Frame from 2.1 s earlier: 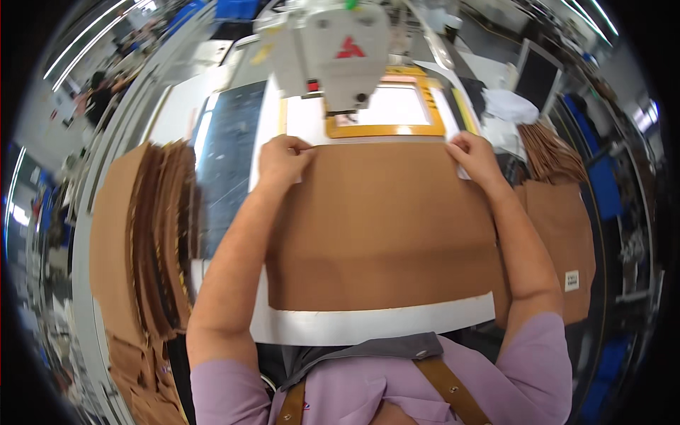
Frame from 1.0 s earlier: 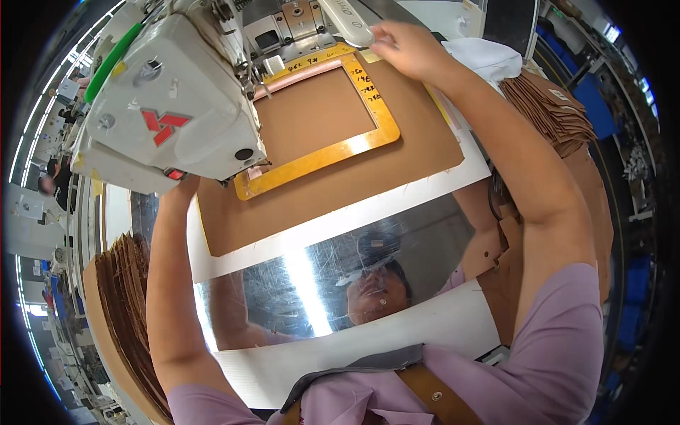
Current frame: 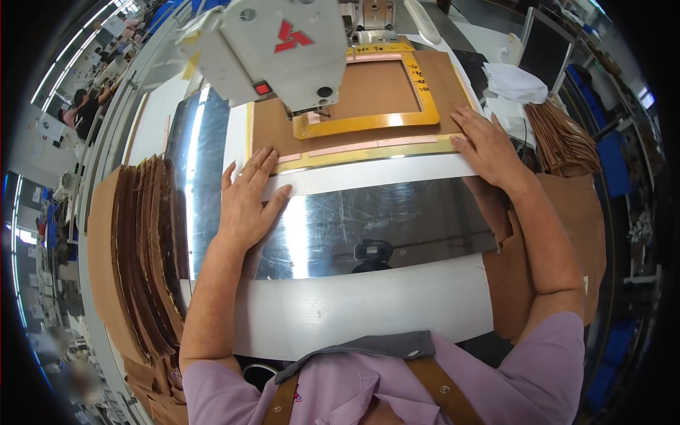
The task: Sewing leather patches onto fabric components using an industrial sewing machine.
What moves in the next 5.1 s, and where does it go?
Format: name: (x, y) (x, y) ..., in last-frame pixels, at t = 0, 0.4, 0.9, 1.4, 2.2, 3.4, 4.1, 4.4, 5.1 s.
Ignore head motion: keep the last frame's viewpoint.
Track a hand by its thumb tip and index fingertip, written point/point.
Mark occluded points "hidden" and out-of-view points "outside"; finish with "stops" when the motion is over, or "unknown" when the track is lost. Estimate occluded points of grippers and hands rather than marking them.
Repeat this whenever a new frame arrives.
large brown fabric panel: (359, 98) (359, 101) (366, 98) (371, 98) (365, 98) (371, 100) stops
small brown patch with white label: hidden hidden hidden hidden hidden hidden (563, 125) (571, 111) (427, 246)
left hand: (285, 187)/(274, 155) (290, 186)/(273, 151) (292, 181)/(274, 148) (285, 179)/(272, 150) (283, 179)/(268, 147) (284, 172)/(265, 140) (271, 175)/(257, 148) (272, 178)/(263, 154) (386, 184)/(374, 158)
right hand: (458, 140)/(460, 116) (462, 161)/(464, 128) (466, 160)/(473, 127) (462, 157)/(474, 128) unknown

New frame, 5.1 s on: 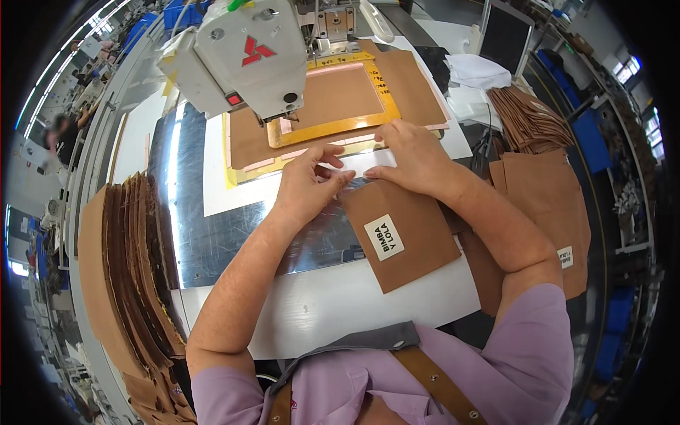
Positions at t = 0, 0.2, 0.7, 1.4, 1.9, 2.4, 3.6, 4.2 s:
small brown patch with white label: (399, 232) (407, 240) (392, 231) (353, 124) (330, 99) (330, 101) (336, 104) (345, 98)
left hand: (353, 177)/(340, 154) (379, 206)/(362, 183) (365, 192)/(354, 183) (254, 104)/(256, 106) (264, 73)/(266, 74) (284, 81)/(278, 80) (283, 74)/(281, 69) (286, 65)/(277, 57)
right hand: (370, 168)/(382, 145) (386, 179)/(400, 159) (382, 171)/(387, 162) (350, 88)/(351, 84) (345, 69)/(351, 68) (350, 70)/(357, 69) (366, 72)/(375, 71) (373, 69)/(376, 67)

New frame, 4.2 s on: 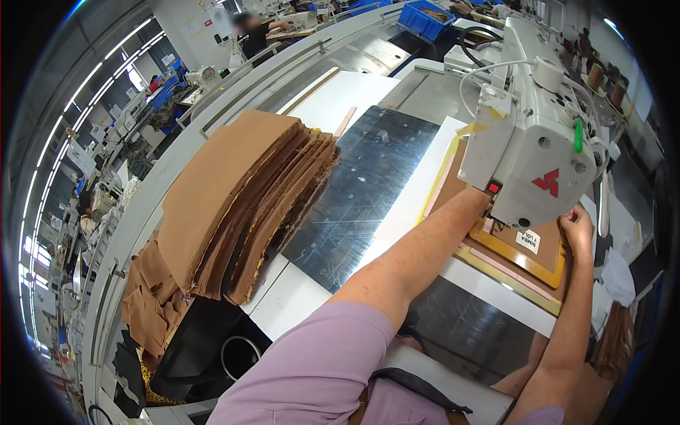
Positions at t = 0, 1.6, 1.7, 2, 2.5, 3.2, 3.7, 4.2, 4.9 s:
small brown patch with white label: (531, 228) (515, 231) (515, 230) (511, 235) (508, 220) (517, 224) (515, 222) (515, 219) (515, 237)
left hand: (516, 167)/(514, 152) (517, 195)/(524, 168) (519, 195)/(526, 168) (513, 194)/(516, 171) (480, 198)/(486, 182) (477, 249)/(486, 229) (479, 250)/(484, 224) (480, 248)/(485, 226) (500, 276)/(497, 241)
right hand: (562, 217)/(564, 218) (515, 215)/(515, 201) (514, 216)/(514, 202) (514, 217)/(513, 202) (500, 209)/(507, 189) (494, 210)/(506, 185) (498, 220)/(510, 191) (499, 217)/(510, 191) (498, 223)/(506, 202)

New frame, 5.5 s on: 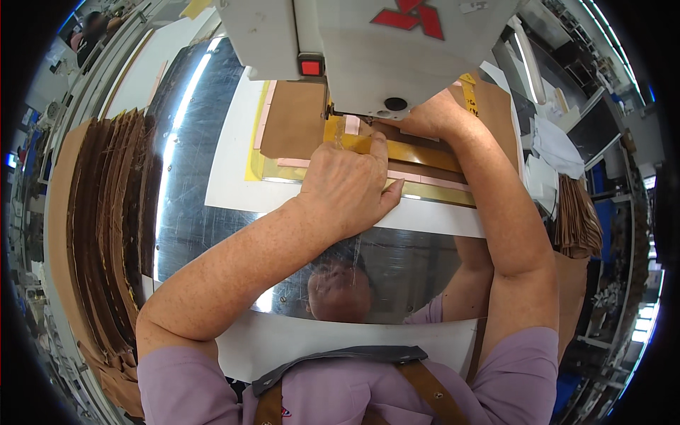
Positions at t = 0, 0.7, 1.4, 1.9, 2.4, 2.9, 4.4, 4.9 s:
large brown fabric panel: (393, 130) (393, 130) (393, 130) (393, 130) (401, 134) (405, 150) (395, 170) (385, 168)
small brown patch with white label: (409, 127) (414, 124) (414, 120) (410, 117) (415, 129) (413, 146) (406, 162) (400, 169)
left hand: (393, 180)/(370, 135) (396, 185)/(367, 135) (394, 181)/(369, 131) (393, 177)/(375, 126) (379, 203)/(360, 151) (371, 235)/(356, 177) (378, 168)/(372, 148) (357, 163)/(361, 144)
right hand: (376, 114)/(377, 89) (374, 115)/(377, 76) (372, 112)/(377, 76) (370, 110)/(372, 74) (379, 118)/(381, 90) (381, 137)/(375, 109) (386, 165)/(382, 128) (406, 174)/(416, 139)

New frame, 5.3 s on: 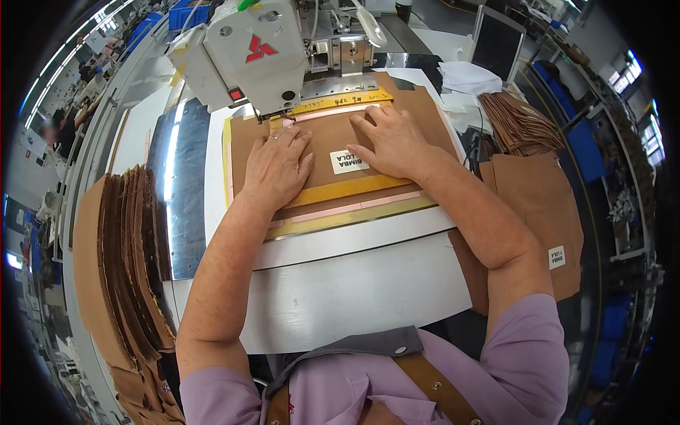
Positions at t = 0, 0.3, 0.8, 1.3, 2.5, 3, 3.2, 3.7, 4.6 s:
large brown fabric panel: (340, 149) (335, 150) (333, 149) (329, 149) (284, 160) (274, 158) (272, 162) (271, 155) (284, 167)
small brown patch with white label: (345, 147) (341, 147) (341, 146) (329, 146) (295, 145) (282, 144) (280, 147) (279, 148) (265, 164)
left hand: (309, 155)/(306, 134) (309, 154)/(304, 132) (305, 156)/(298, 134) (296, 157)/(286, 134) (283, 155)/(259, 143) (271, 151)/(252, 138) (267, 154)/(249, 143) (312, 139)/(305, 129) (303, 154)/(301, 128)
right hand: (350, 147)/(359, 120) (340, 145)/(349, 116) (340, 146)/(347, 116) (331, 146)/(337, 116) (316, 144)/(324, 119) (308, 142)/(309, 119) (305, 146)/(304, 123) (314, 145)/(309, 120) (320, 129)/(324, 120)

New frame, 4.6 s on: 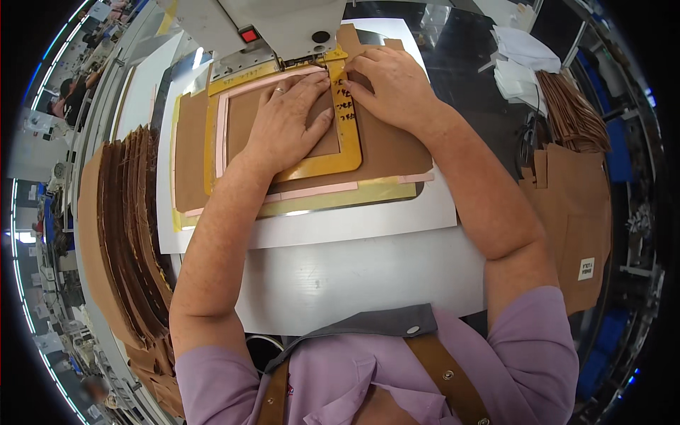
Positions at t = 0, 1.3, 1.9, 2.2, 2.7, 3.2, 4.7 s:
large brown fabric panel: (301, 127) (296, 130) (281, 136) (284, 133) (285, 127) (283, 108) (260, 68)
small brown patch with white label: (278, 122) (280, 127) (276, 121) (279, 122) (276, 117) (276, 104) (276, 57)
left hand: (324, 111)/(323, 80) (326, 162)/(329, 134) (306, 161)/(309, 133) (315, 129)/(326, 102) (317, 129)/(326, 99) (317, 127)/(324, 105) (320, 141)/(290, 96)
right hand: (347, 82)/(352, 71) (384, 51)/(392, 43) (351, 165)/(349, 153) (350, 165)/(346, 155) (345, 171)/(344, 150) (338, 159)/(336, 129) (348, 100)/(345, 67)

